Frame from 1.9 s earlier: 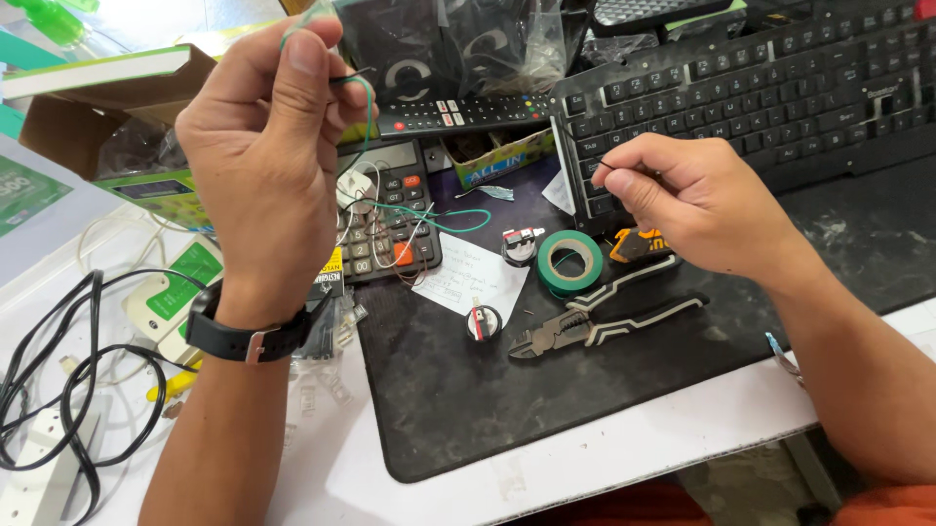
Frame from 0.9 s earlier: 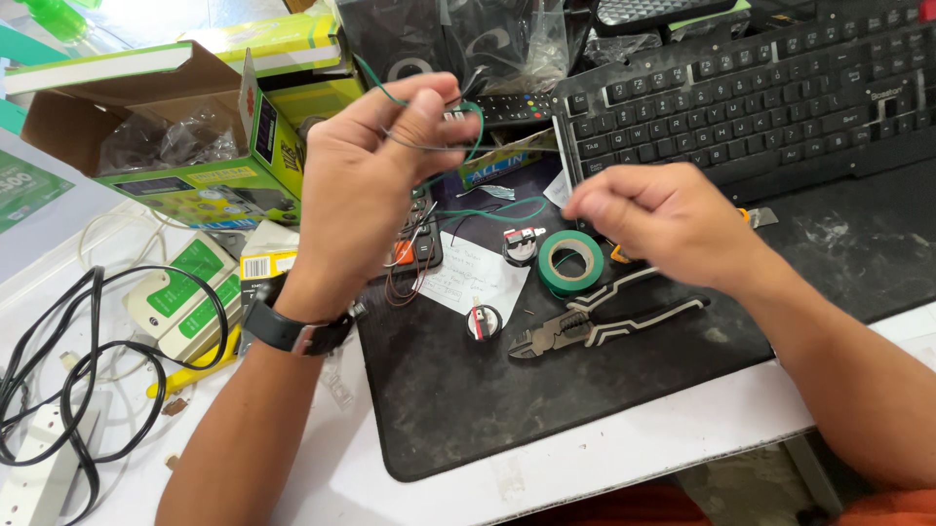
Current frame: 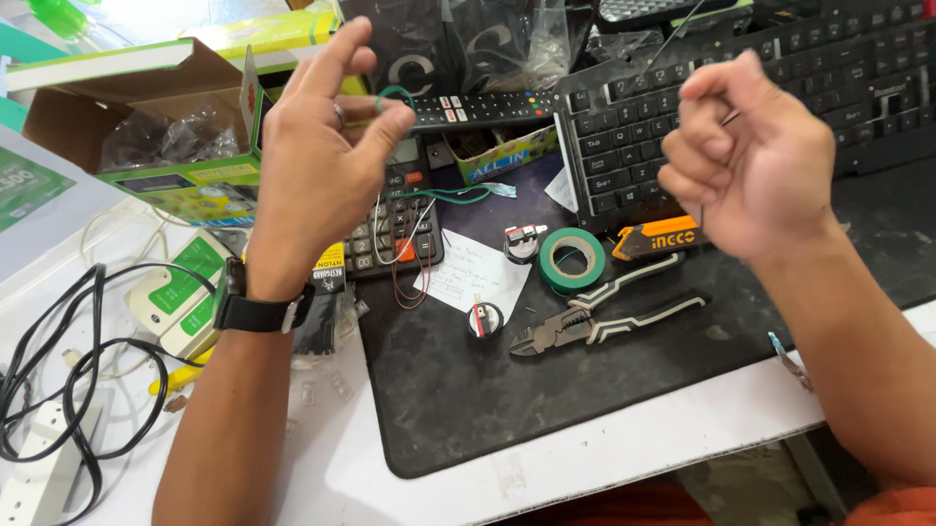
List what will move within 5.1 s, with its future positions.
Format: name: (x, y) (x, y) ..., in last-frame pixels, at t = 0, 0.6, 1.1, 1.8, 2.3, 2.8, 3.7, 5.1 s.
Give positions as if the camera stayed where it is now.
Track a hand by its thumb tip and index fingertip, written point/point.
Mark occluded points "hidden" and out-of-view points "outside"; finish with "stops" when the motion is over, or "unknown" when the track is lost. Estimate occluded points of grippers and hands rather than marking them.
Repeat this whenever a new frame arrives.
thin green wire: (417, 183) (455, 192) stops
thin black wire: (673, 44) (691, 148) (683, 153) (656, 160) (658, 154) (635, 175) (809, 61) (611, 275)
thin reddish-brown wire: (409, 272) (409, 272) (424, 225) (446, 151) (496, 103) (563, 147) (609, 90) (593, 243)
left hand: (401, 114)/(362, 25) (439, 245)/(406, 240) (414, 259)/(411, 253) (420, 160)/(414, 142) (429, 137)/(447, 104) (512, 175)/(516, 150) (408, 172)/(430, 134) (582, 239)/(577, 217)
right hand: (753, 60)/(704, 105) (684, 115)/(679, 131) (700, 139)/(695, 127) (675, 136)/(647, 122) (678, 117)/(649, 120) (656, 147)/(608, 132) (875, 37)/(832, 63) (572, 248)/(560, 242)

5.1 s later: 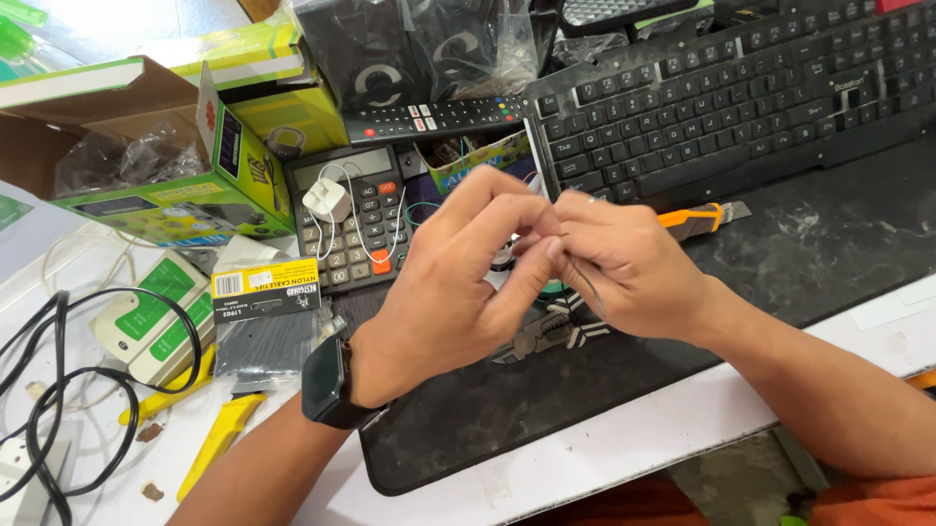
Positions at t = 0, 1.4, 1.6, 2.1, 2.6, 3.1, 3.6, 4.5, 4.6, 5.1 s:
thin black wire: (585, 281) (602, 277) (581, 253) (594, 193) (520, 138) (516, 235) (542, 220) (557, 239) (557, 240) (551, 218)
thin reddish-brown wire: (563, 251) (563, 220) (561, 226) (570, 202) (520, 135) (479, 234) (544, 216) (563, 236) (562, 237) (555, 213)
red and white push-button switch: (502, 260) (502, 260) (502, 260) (502, 260) (502, 260) (502, 260) (521, 297) (533, 297) (534, 297) (541, 296)
left hand: (553, 247)/(546, 226) (547, 233)/(549, 228) (551, 237)/(549, 233) (531, 244)/(533, 229) (324, 216)/(323, 218) (450, 268)/(431, 166) (536, 233)/(532, 231) (554, 249)/(546, 241) (554, 252)/(546, 244) (542, 235)/(535, 224)
right hand: (546, 255)/(533, 250) (578, 218)/(573, 201) (570, 225)/(569, 210) (610, 177)/(609, 174) (720, 61)/(704, 71) (554, 217)/(545, 216) (561, 217)/(554, 215) (629, 323)/(599, 263) (628, 324)/(597, 267) (637, 326)/(599, 265)

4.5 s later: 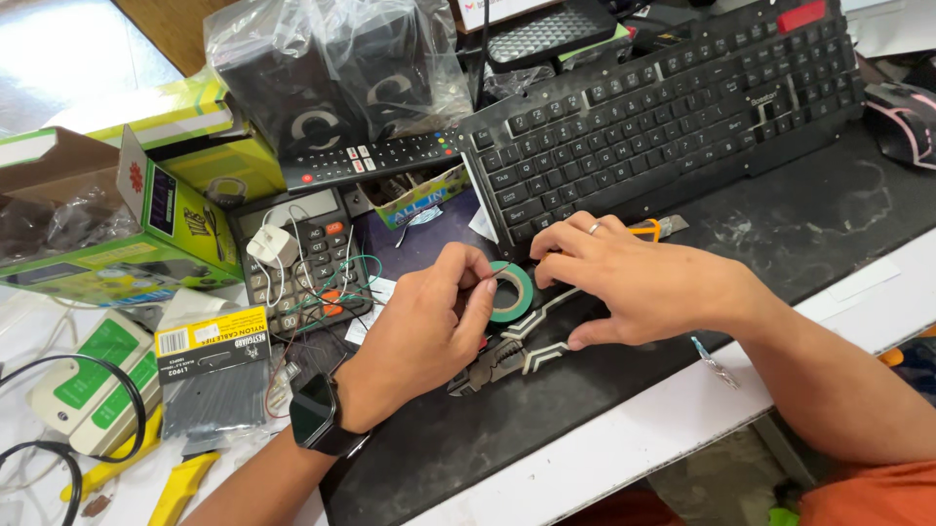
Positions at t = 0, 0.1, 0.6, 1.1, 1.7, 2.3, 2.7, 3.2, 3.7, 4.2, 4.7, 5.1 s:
grey and black wire-stripping pliers: (518, 352) (518, 352) (518, 352) (518, 352) (553, 287) (554, 197) (544, 206) (542, 207) (550, 216) (547, 218) (544, 209) (541, 213)
thin black wire: (494, 273) (495, 274) (485, 254) (478, 251) (381, 193) (511, 185) (516, 181) (516, 190) (523, 204) (519, 207) (511, 205) (503, 210)
thin reddish-brown wire: (500, 270) (499, 271) (489, 250) (482, 248) (382, 185) (516, 183) (520, 178) (521, 187) (525, 201) (523, 201) (513, 194) (488, 190)
red and white push-button switch: (422, 367) (422, 367) (422, 367) (422, 367) (422, 367) (422, 367) (422, 367) (422, 367) (433, 380) (446, 395) (459, 410) (477, 405)
left hand: (492, 284)/(484, 276) (493, 287)/(484, 279) (477, 272)/(471, 261) (472, 263)/(467, 258) (423, 213)/(419, 200) (512, 218)/(505, 207) (516, 210)/(509, 194) (515, 211)/(508, 196) (525, 214)/(513, 205) (525, 218)/(522, 215) (515, 221)/(515, 212) (509, 214)/(502, 213)
right hand: (575, 348)/(541, 291) (574, 349)/(540, 295) (583, 351)/(542, 293) (579, 375)/(529, 314) (600, 301)/(588, 288) (574, 257)/(554, 257) (569, 271)/(540, 266) (562, 272)/(528, 256) (554, 279)/(534, 226) (554, 281)/(536, 240) (552, 284)/(529, 257) (552, 289)/(530, 262)

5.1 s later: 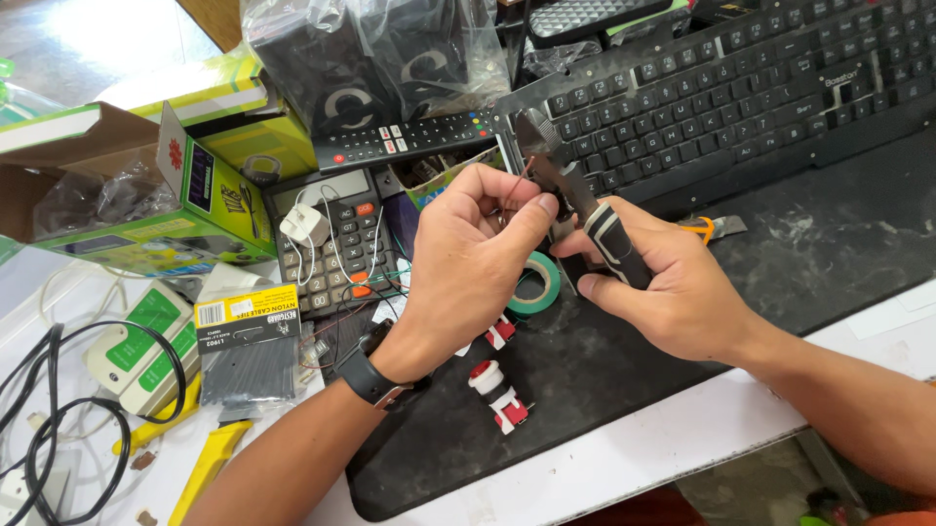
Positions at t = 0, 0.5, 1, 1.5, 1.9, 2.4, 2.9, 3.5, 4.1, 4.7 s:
grey and black wire-stripping pliers: (579, 200) (577, 201) (580, 206) (581, 220) (578, 226) (593, 209) (652, 144) (650, 145) (600, 184) (594, 200)
thin black wire: (538, 197) (536, 194) (539, 195) (548, 210) (539, 223) (526, 235) (552, 177) (553, 180) (534, 165) (551, 171)
thin reddish-brown wire: (524, 175) (523, 179) (526, 177) (538, 206) hidden hidden hidden (580, 228) (570, 181) (560, 190)
left hand: (545, 201)/(537, 200) (546, 203)/(536, 205) (549, 203)/(539, 204) (567, 229)/(535, 262) (578, 257)/(501, 250) (568, 236)/(492, 249) (561, 251)/(540, 225) (580, 239)/(564, 224) (543, 194)/(536, 186) (551, 201)/(542, 184)
right hand: (587, 283)/(564, 253) (585, 277)/(575, 266) (592, 276)/(586, 272) (597, 281)/(584, 253) (599, 306)/(598, 296) (618, 310)/(621, 286) (623, 225)/(609, 205) (621, 220)/(611, 215) (620, 273)/(574, 243) (613, 290)/(564, 262)

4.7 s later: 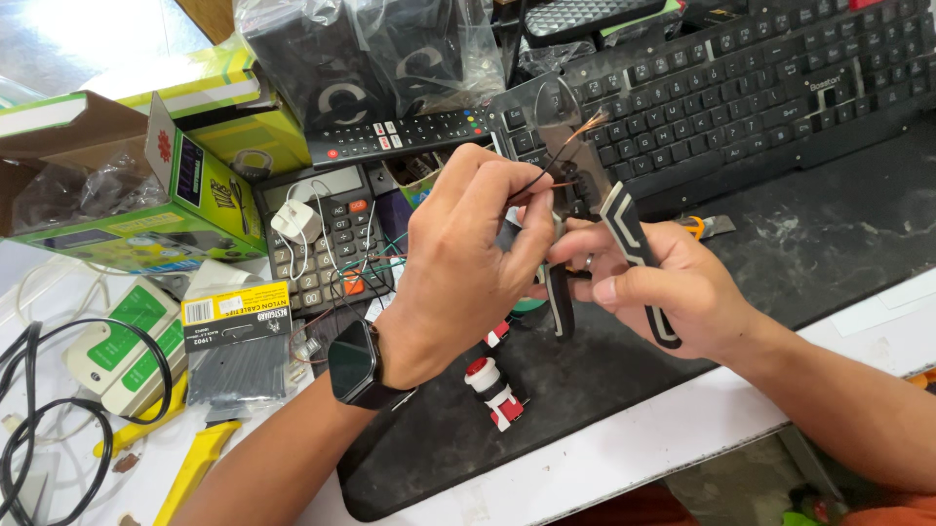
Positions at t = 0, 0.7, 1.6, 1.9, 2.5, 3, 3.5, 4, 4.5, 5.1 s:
grey and black wire-stripping pliers: (588, 197) (584, 207) (575, 221) (576, 219) (580, 178) (574, 240) (564, 273) (571, 291) stops
thin black wire: (547, 167) (558, 178) (549, 200) (546, 201) (502, 143) (535, 183) (540, 199) (556, 236) (574, 232) (567, 245)
thin reddish-brown wire: (556, 186) (569, 196) (538, 211) (538, 211) (506, 149) (538, 188) (544, 206) (553, 239) (577, 235) (567, 251)
left hand: (547, 197)/(538, 179) (553, 209)/(542, 191) (580, 244)/(504, 240) (569, 235)/(497, 244) (524, 172)/(476, 209) (522, 207)/(510, 212) (526, 215)/(517, 221) (544, 244)/(546, 255) (553, 239)/(562, 259) (555, 242)/(567, 259)
right hand: (607, 286)/(559, 258) (576, 287)/(568, 273) (598, 314)/(582, 309) (595, 317)/(574, 295) (591, 247)/(590, 227) (604, 280)/(601, 245) (613, 309)/(603, 278) (586, 247)/(573, 229) (587, 238)/(597, 204) (584, 240)/(579, 218)

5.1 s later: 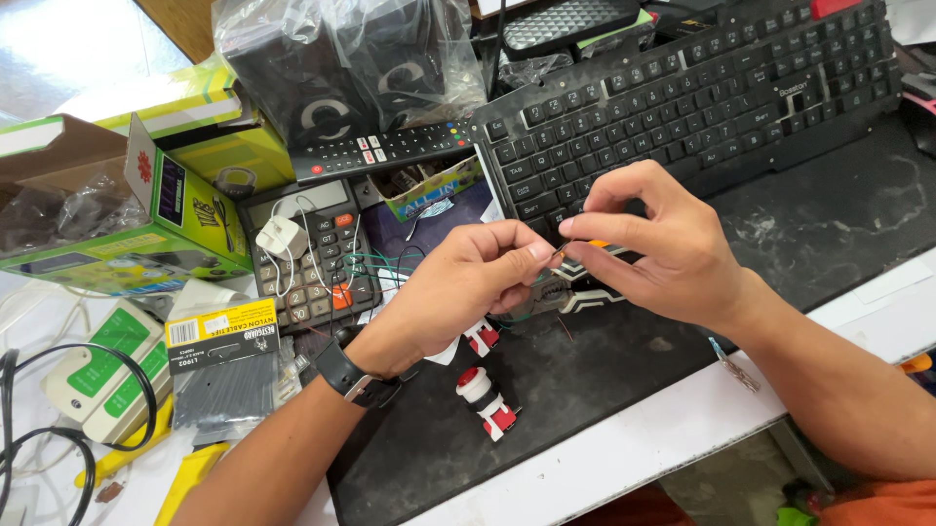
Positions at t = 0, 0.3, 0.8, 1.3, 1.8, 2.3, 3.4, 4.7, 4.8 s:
thin black wire: (556, 251) (553, 229) (556, 245) (561, 252) stops
thin reddish-brown wire: (556, 257) (544, 245) (553, 253) (556, 252) (547, 246) (544, 258) (535, 246) stops
left hand: (544, 249)/(556, 265) (539, 245)/(542, 256) (562, 270)/(543, 267) (551, 255)/(555, 255) (554, 275)/(541, 265) (554, 273)/(545, 261) (552, 267)/(538, 262) stops
right hand: (572, 246)/(567, 224) (574, 237)/(575, 212) (577, 256)/(569, 235) (579, 255)/(578, 244) (585, 257)/(587, 266) (581, 235)/(607, 272) (590, 225)/(604, 265) (570, 255)/(568, 240) (579, 250)/(582, 233)

